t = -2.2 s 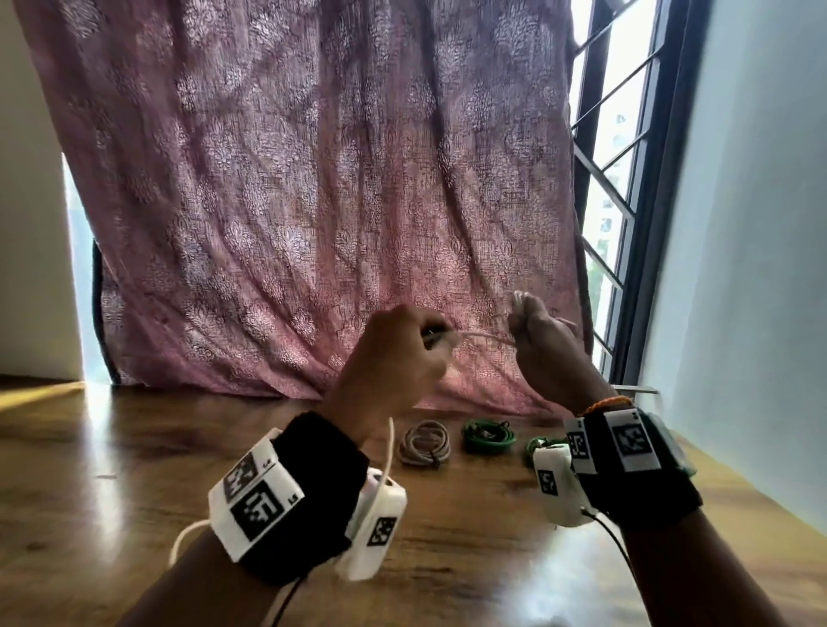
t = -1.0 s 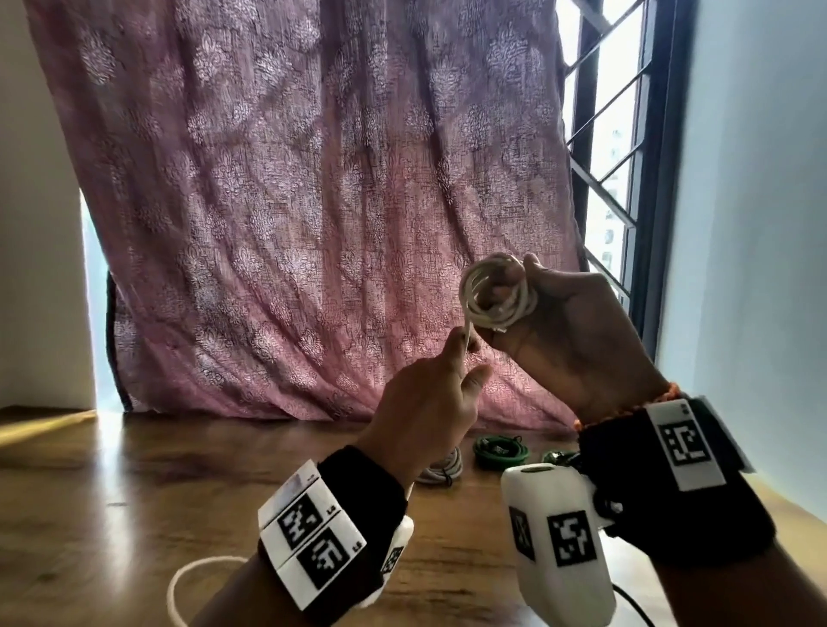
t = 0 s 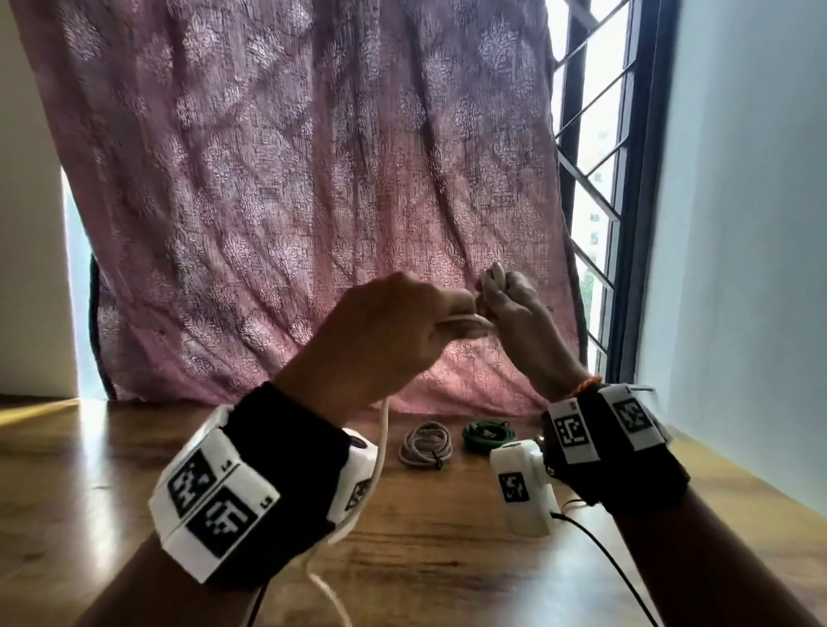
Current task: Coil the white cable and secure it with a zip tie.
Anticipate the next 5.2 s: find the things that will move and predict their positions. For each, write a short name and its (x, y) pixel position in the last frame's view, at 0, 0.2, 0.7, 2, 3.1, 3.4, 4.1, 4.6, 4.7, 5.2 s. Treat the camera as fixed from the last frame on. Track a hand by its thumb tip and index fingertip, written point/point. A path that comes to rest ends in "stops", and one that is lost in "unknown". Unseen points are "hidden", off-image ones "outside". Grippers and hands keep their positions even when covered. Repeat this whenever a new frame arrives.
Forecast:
white cable: (486, 308) (449, 299) (453, 288) (481, 283) (487, 369) (514, 381) (495, 300) (485, 271) (481, 282) (490, 279)
left hand: (496, 325)/(485, 323) (432, 270)/(426, 280) (395, 290)/(392, 315) (478, 326)/(468, 323) (338, 243)/(294, 242) (258, 202)/(240, 225) (439, 293)/(441, 304) (471, 271)/(489, 282) (472, 270)/(481, 283) (463, 327)/(471, 329)
right hand: (482, 277)/(479, 293) (450, 280)/(445, 307) (465, 254)/(442, 285) (472, 276)/(473, 287) (459, 366)/(481, 391) (478, 363)/(507, 392) (495, 254)/(466, 288) (506, 230)/(470, 246) (501, 241)/(469, 259) (521, 238)/(486, 246)

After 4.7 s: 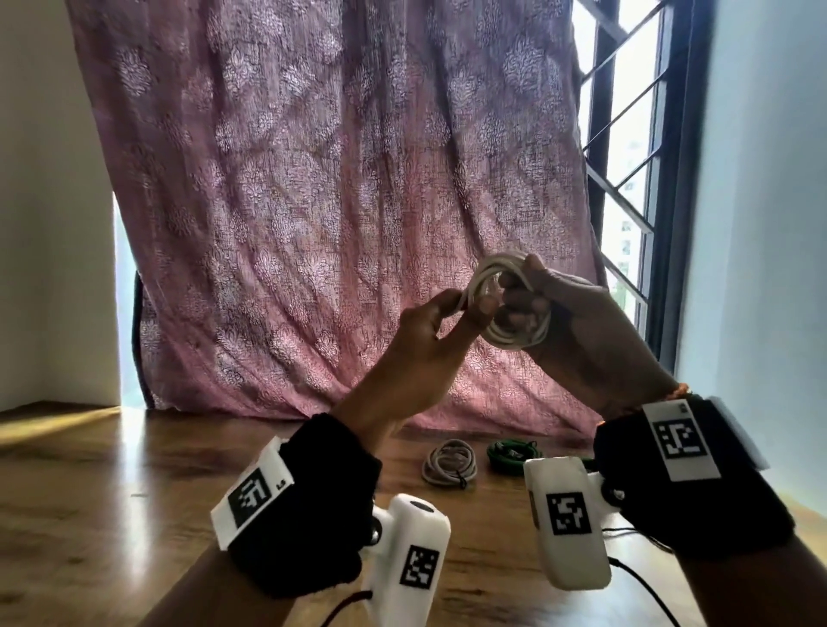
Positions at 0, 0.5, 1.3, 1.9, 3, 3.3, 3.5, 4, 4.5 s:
white cable: (507, 301) (516, 297) (554, 318) (468, 373) (464, 344) (466, 341) (470, 344) (450, 449) (435, 463)
left hand: (496, 290)/(506, 302) (488, 346)/(496, 348) (510, 389)/(511, 399) (480, 326)/(469, 333) (424, 334)/(441, 317) (424, 333)/(447, 321) (435, 294)/(454, 303) (453, 414)/(451, 439) (435, 429)/(446, 443)
right hand: (527, 259)/(493, 278) (547, 256)/(511, 264) (551, 312)/(547, 305) (467, 348)/(450, 370) (460, 263)/(443, 334) (464, 266)/(448, 337) (468, 275)/(466, 305) (434, 355)/(443, 410) (432, 432)/(433, 446)

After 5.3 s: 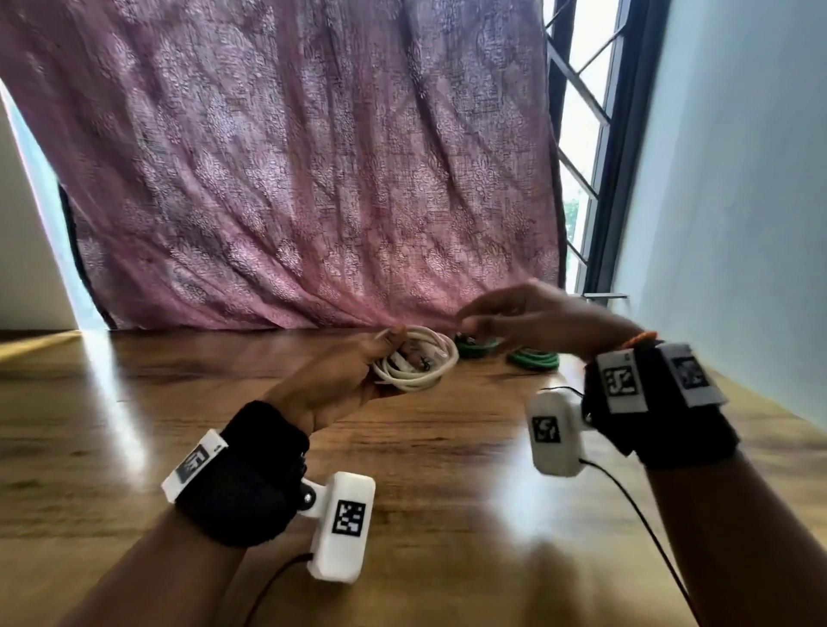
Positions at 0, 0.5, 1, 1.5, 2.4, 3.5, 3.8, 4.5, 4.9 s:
black zip tie: (566, 388) (566, 388) (546, 389) (390, 346) (378, 336) (407, 376) (406, 380) (391, 380) (371, 370)
left hand: (407, 328)/(434, 345) (408, 334)/(433, 353) (407, 339)/(421, 364) (404, 339)/(423, 351) (408, 340)/(419, 357) (397, 336)/(414, 351) (395, 332)/(407, 350) (398, 331)/(389, 340) (395, 315)/(389, 324)
right hand: (470, 332)/(455, 323) (594, 381)/(597, 378) (562, 390)/(565, 386) (430, 351)/(413, 335) (405, 379)/(412, 366) (411, 368)/(405, 358) (407, 373)/(407, 362) (398, 361)/(398, 350) (394, 342)/(401, 342)

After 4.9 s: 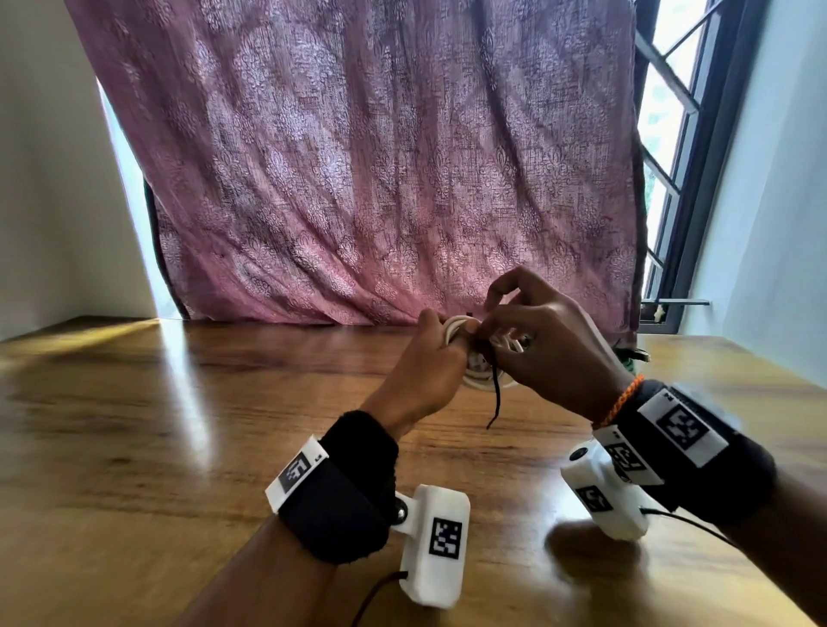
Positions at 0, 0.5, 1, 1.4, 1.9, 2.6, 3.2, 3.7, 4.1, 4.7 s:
white cable: (479, 354) (484, 344) (473, 353) (467, 361) (458, 357) (463, 357) (476, 365) stops
black zip tie: (495, 375) (493, 370) (490, 374) (483, 379) (459, 325) (488, 335) (499, 344) stops
left hand: (472, 314)/(464, 324) (479, 297)/(491, 311) (461, 301)/(490, 328) (466, 303)/(478, 317) (451, 306)/(455, 308) (468, 307)/(473, 303) (480, 306)/(488, 307) (482, 306)/(487, 306) (481, 309)/(496, 311) (475, 307)/(483, 308)
right hand: (473, 343)/(479, 343) (485, 326)/(496, 322) (484, 327)/(486, 329) (477, 339)/(484, 339) (472, 330)/(465, 322) (487, 303)/(481, 326) (491, 312)/(493, 334) (493, 312)/(494, 331) (490, 316)/(493, 336) (488, 317)/(480, 320)

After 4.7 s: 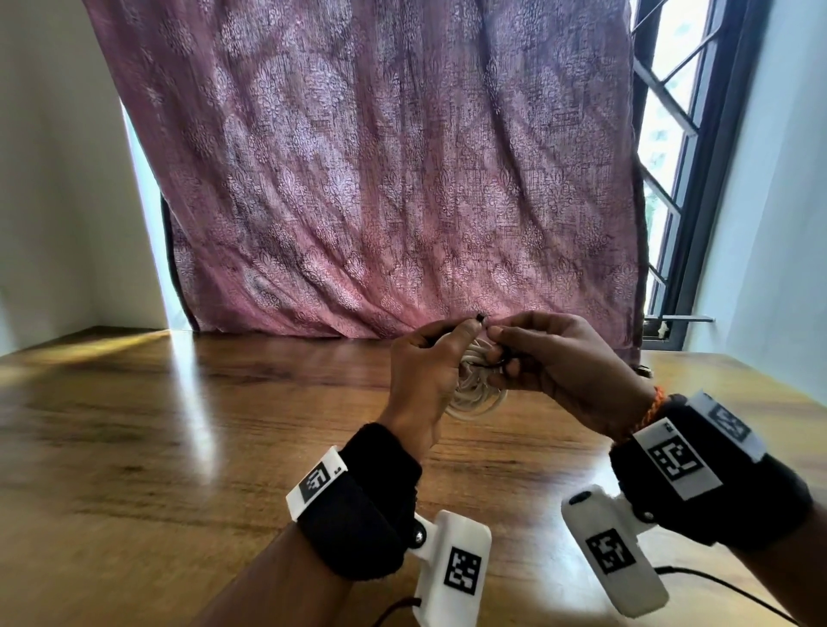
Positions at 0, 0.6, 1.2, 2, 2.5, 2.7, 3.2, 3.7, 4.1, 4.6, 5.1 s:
white cable: (476, 379) (478, 383) (478, 388) (476, 389) (477, 391) (478, 391) (478, 389) (494, 393) (532, 384) (524, 334) (501, 346)
black zip tie: (496, 362) (494, 366) (492, 372) (491, 374) (491, 375) (492, 374) (497, 374) (515, 359) (552, 319) (535, 283) (510, 312)
left hand: (478, 322)/(486, 324) (475, 325)/(483, 330) (475, 332)/(482, 343) (475, 336)/(478, 341) (476, 337)/(480, 343) (476, 336)/(480, 342) (487, 333)/(492, 336) (510, 338)/(520, 336) (557, 353)/(555, 336) (526, 318)/(528, 299) (507, 323)/(510, 314)
right hand: (491, 332)/(484, 335) (490, 331)/(495, 328) (485, 340)/(492, 344) (483, 345)/(491, 347) (485, 341)/(493, 343) (485, 343)/(495, 345) (490, 338)/(493, 335) (511, 317)/(510, 319) (552, 273)/(555, 281) (543, 254)/(537, 255) (512, 305)/(506, 301)

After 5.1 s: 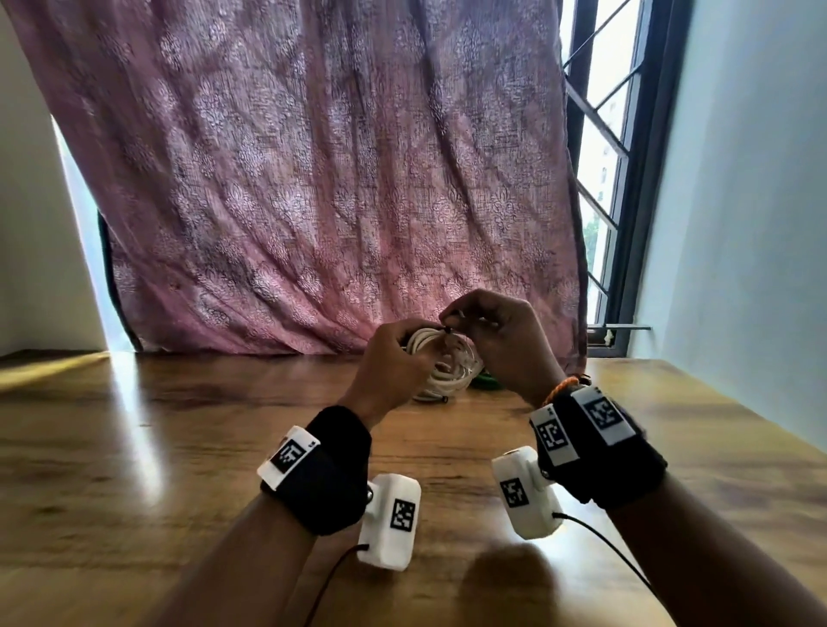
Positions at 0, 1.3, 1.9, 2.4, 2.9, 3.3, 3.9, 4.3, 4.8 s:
white cable: (443, 363) (444, 375) (433, 372) (437, 377) (452, 390) (448, 395) (449, 391) (451, 386) (472, 390)
black zip tie: (448, 330) (445, 350) (436, 352) (435, 366) (449, 396) (454, 375) (460, 372) (460, 377) (495, 386)
left hand: (448, 340)/(451, 331) (442, 350)/(451, 339) (430, 345)/(440, 338) (435, 349)/(446, 343) (447, 356)/(461, 353) (457, 369)/(459, 360) (449, 390)/(460, 370) (456, 388)/(465, 359) (482, 388)/(497, 358)
right hand: (451, 323)/(444, 320) (452, 345)/(449, 336) (444, 349)/(444, 345) (447, 360)/(439, 349) (450, 378)/(456, 347) (440, 382)/(445, 360) (439, 380)/(439, 358) (467, 376)/(452, 351) (474, 348)/(466, 361)

